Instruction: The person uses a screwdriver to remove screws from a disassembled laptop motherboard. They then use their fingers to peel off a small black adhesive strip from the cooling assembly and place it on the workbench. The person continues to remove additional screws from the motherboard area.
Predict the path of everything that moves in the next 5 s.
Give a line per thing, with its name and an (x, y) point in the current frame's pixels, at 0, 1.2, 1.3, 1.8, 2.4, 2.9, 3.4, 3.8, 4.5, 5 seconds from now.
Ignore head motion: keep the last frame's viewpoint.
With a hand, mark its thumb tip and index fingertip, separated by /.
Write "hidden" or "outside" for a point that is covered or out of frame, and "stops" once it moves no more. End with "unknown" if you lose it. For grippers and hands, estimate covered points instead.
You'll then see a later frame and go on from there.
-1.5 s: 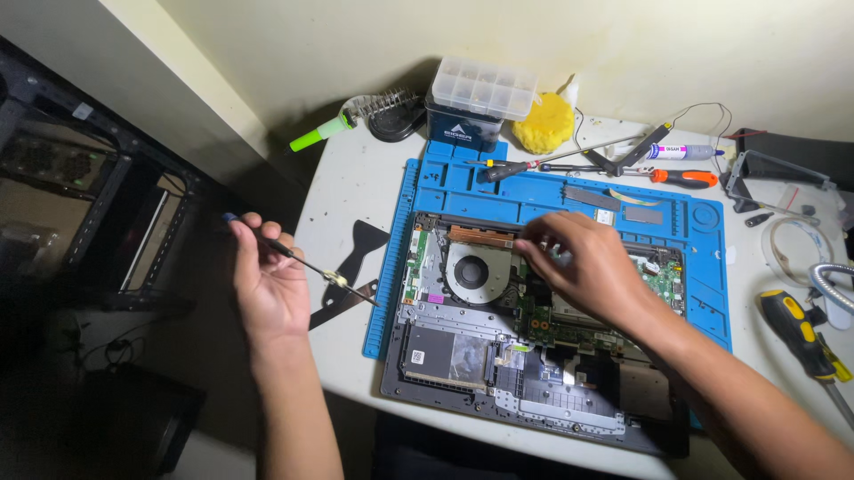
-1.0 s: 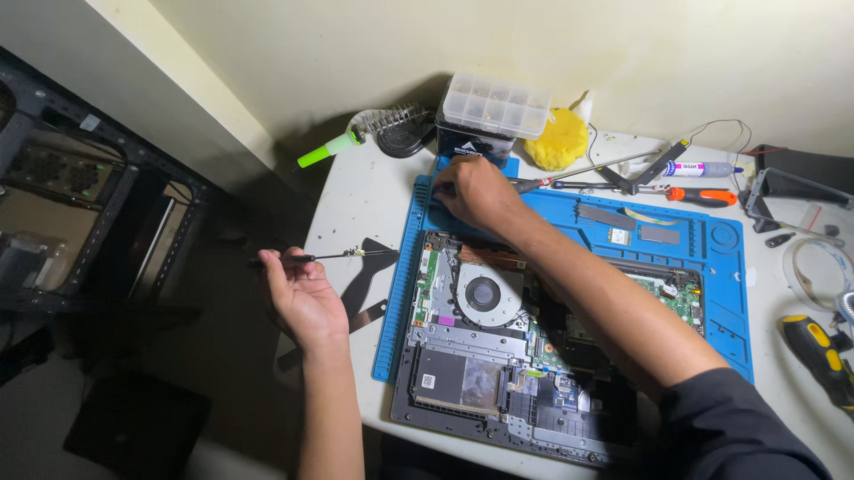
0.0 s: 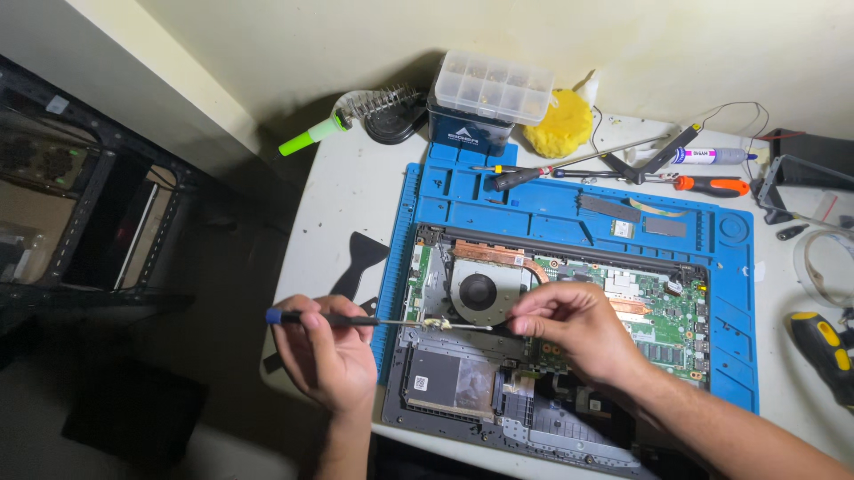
black precision screwdriver with blue cap: (374, 321) (386, 378) (377, 370) (375, 238) (391, 200) (411, 202) (420, 205) (425, 216) stops
left hand: (314, 313)/(318, 315) (348, 394)/(329, 382) (344, 386)/(325, 372) (363, 225)/(359, 221) (399, 184)/(389, 185) (416, 192)/(422, 163) (434, 188)/(444, 144) (442, 193)/(448, 166) (461, 211)/(457, 174) (447, 192)/(436, 171)
right hand: (516, 329)/(515, 312) (510, 351)/(516, 332) (506, 344)/(505, 316) (448, 254)/(440, 245) (431, 247)/(428, 236) (444, 242)/(439, 231) (438, 247)/(435, 227) (438, 246)/(439, 226) (433, 240)/(439, 218) (435, 242)/(437, 226)

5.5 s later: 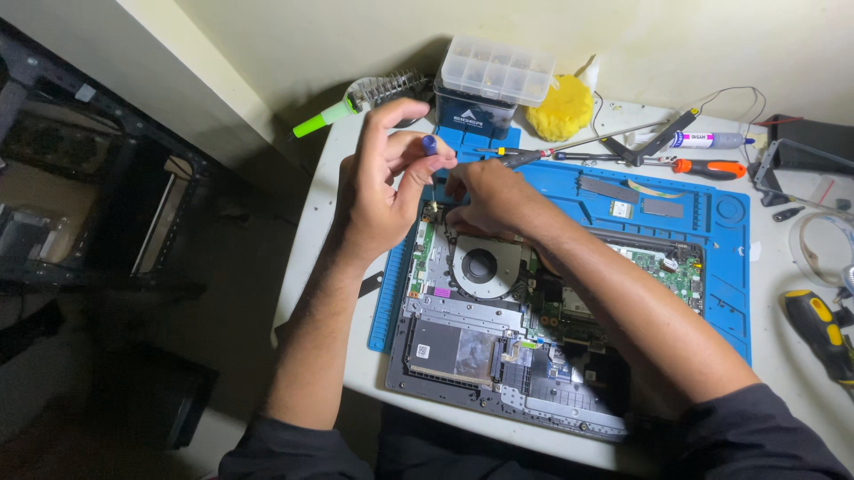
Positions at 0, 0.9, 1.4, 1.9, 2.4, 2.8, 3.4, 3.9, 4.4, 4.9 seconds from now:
black precision screwdriver with blue cap: (432, 169) (434, 184) (436, 185) (435, 186) (437, 189) (436, 189) (440, 180) (439, 186) (442, 187) (353, 187)
left hand: (436, 150)/(426, 110) (431, 170)/(445, 144) (441, 171)/(445, 169) (455, 166)/(423, 165) (432, 170)/(449, 137) (435, 170)/(436, 152) (426, 167)/(434, 162) (440, 162)/(433, 179) (449, 167)/(434, 187) (334, 165)/(323, 158)
right hand: (453, 215)/(452, 194) (416, 159)/(416, 152) (421, 148)/(424, 141) (418, 157)/(424, 146) (419, 157)/(427, 150) (416, 156)/(422, 149) (422, 147)/(424, 142) (419, 155)/(425, 149) (432, 157)/(434, 153) (463, 151)/(458, 142)

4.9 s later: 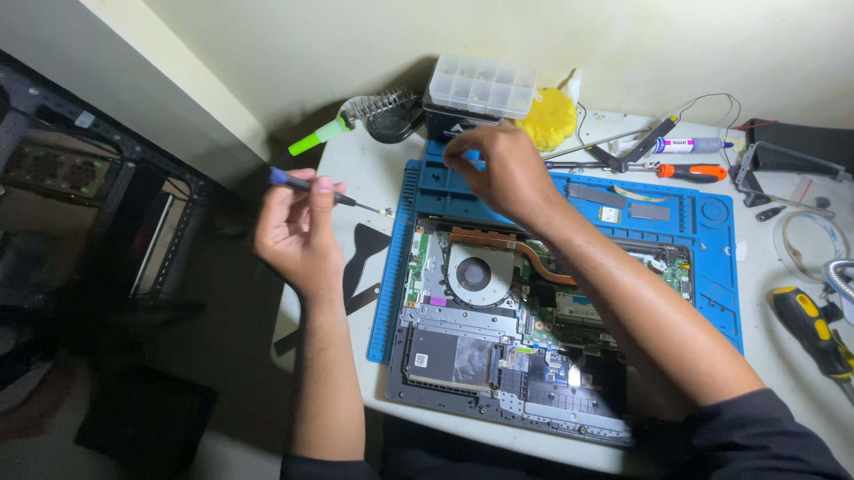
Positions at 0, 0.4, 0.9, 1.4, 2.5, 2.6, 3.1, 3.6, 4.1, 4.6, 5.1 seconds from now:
black precision screwdriver with blue cap: (344, 200) (315, 203) (321, 202) (338, 204) (393, 151) (394, 151) (403, 175) (401, 168) (406, 181) (407, 190) (409, 193)
left hand: (325, 180)/(314, 173) (275, 186)/(267, 182) (276, 191)/(270, 185) (302, 195)/(296, 186) (400, 136)/(397, 127) (404, 140)/(400, 130) (408, 168)/(414, 158) (391, 170)/(409, 159) (404, 174)/(413, 170) (420, 165)/(397, 162) (412, 172)/(415, 169)
right hand: (450, 162)/(445, 154) (437, 178)/(434, 169) (423, 194)/(420, 187) (414, 220)/(430, 191) (421, 225)/(414, 195) (422, 221)/(416, 192) (426, 220)/(417, 201) (392, 175)/(388, 143) (388, 150)/(402, 152) (385, 158)/(395, 154) (385, 151)/(398, 150)

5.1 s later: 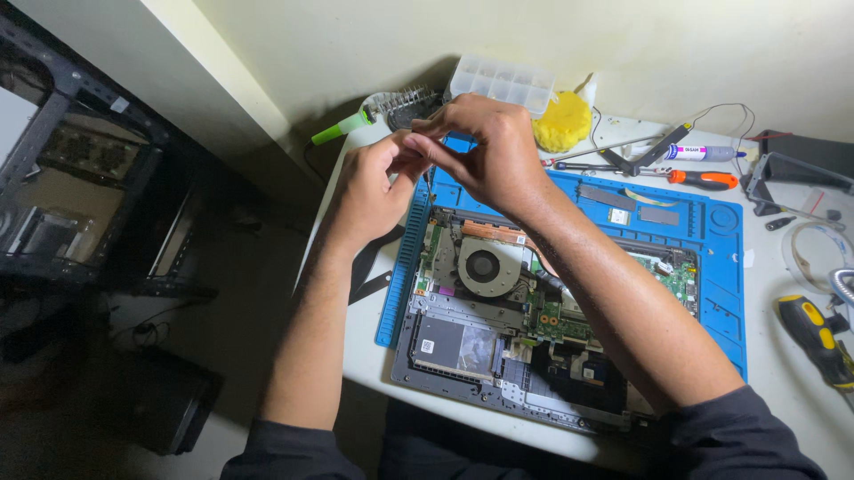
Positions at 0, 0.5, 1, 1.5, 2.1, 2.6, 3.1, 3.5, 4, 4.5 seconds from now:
left hand: (430, 160)/(434, 157) (434, 163)/(422, 158) (426, 168)/(434, 169) (450, 167)/(434, 148) (437, 157)/(417, 159) (430, 158)/(414, 159) (433, 160)/(422, 136) (427, 147)/(427, 149) (424, 149)/(439, 167) (428, 139)/(437, 178)
right hand: (407, 136)/(420, 136) (415, 144)/(425, 146) (412, 151)/(424, 152) (412, 139)/(422, 139) (408, 138)/(415, 135) (404, 135)/(409, 130) (411, 133)/(423, 134) (409, 139)/(419, 129) (412, 145)/(422, 144) (492, 166)/(507, 141)

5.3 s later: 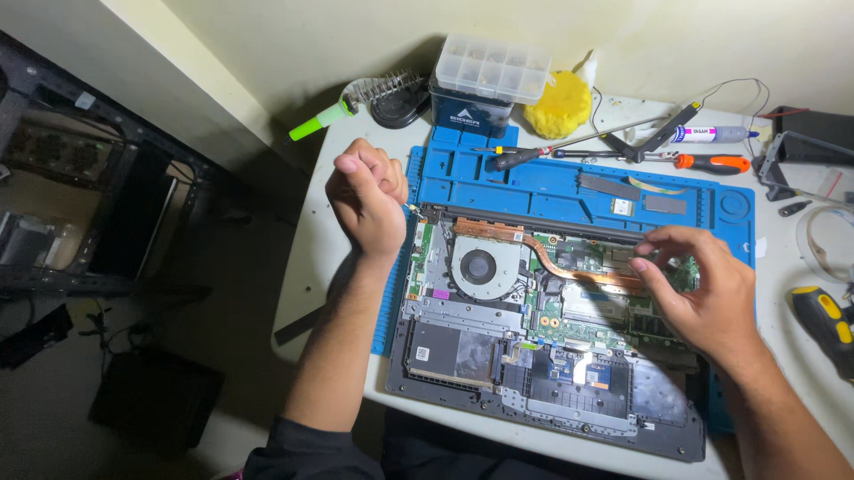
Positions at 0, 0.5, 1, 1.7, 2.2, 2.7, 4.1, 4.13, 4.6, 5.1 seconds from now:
black precision screwdriver with blue cap: (400, 201) (396, 191) (392, 181) (418, 171) (414, 171) (371, 182) (361, 196) (366, 199) (614, 239) (684, 263)
left hand: (345, 158)/(374, 185) (369, 161)/(395, 191) (385, 163)/(413, 187) (425, 153)/(442, 164) (428, 134)/(411, 190) (320, 141)/(344, 188) (284, 164)/(304, 198) (291, 165)/(311, 200) (568, 184)/(554, 221) (658, 221)/(633, 254)
right hand: (637, 260)/(652, 242) (639, 258)/(651, 242) (655, 245)/(681, 225) (664, 244)/(699, 224) (654, 247)/(690, 224) (592, 246)/(603, 230) (536, 220)/(540, 237) (558, 232)/(558, 247) (697, 307)/(698, 304) (693, 310)/(695, 309)

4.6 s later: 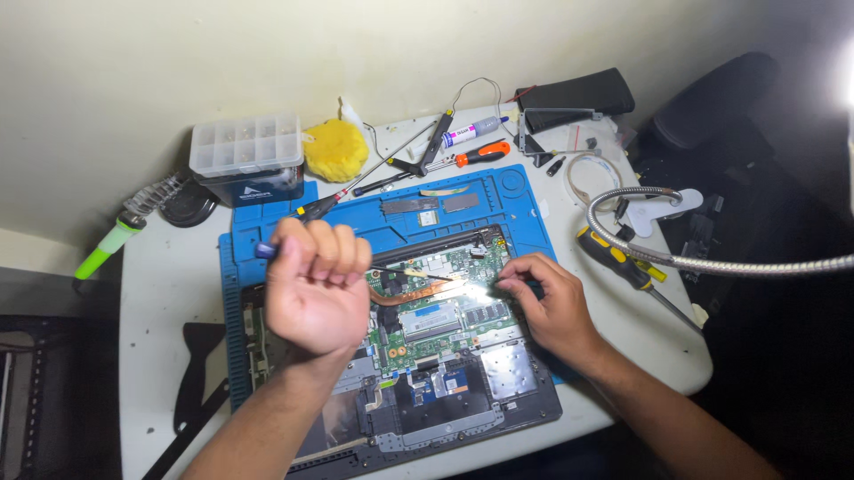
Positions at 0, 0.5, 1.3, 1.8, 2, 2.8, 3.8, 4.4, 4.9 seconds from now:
black precision screwdriver with blue cap: (363, 267) (422, 265) (424, 263) (452, 229) (473, 185) (493, 180) (492, 193) (500, 199) (508, 197)
left hand: (288, 239)/(303, 274) (380, 241)/(380, 276) (380, 240)/(383, 276) (443, 206)/(446, 245) (485, 153)/(486, 185) (523, 156)/(508, 180) (490, 182)/(496, 176) (505, 197)/(502, 171) (514, 181)/(521, 155)
right hand: (501, 277)/(503, 274) (498, 282)/(501, 280) (494, 282)/(500, 278) (498, 254)/(499, 249) (495, 238)/(494, 230) (501, 235)/(495, 227) (512, 239)/(504, 212) (510, 235)/(502, 223) (508, 237)/(504, 225)

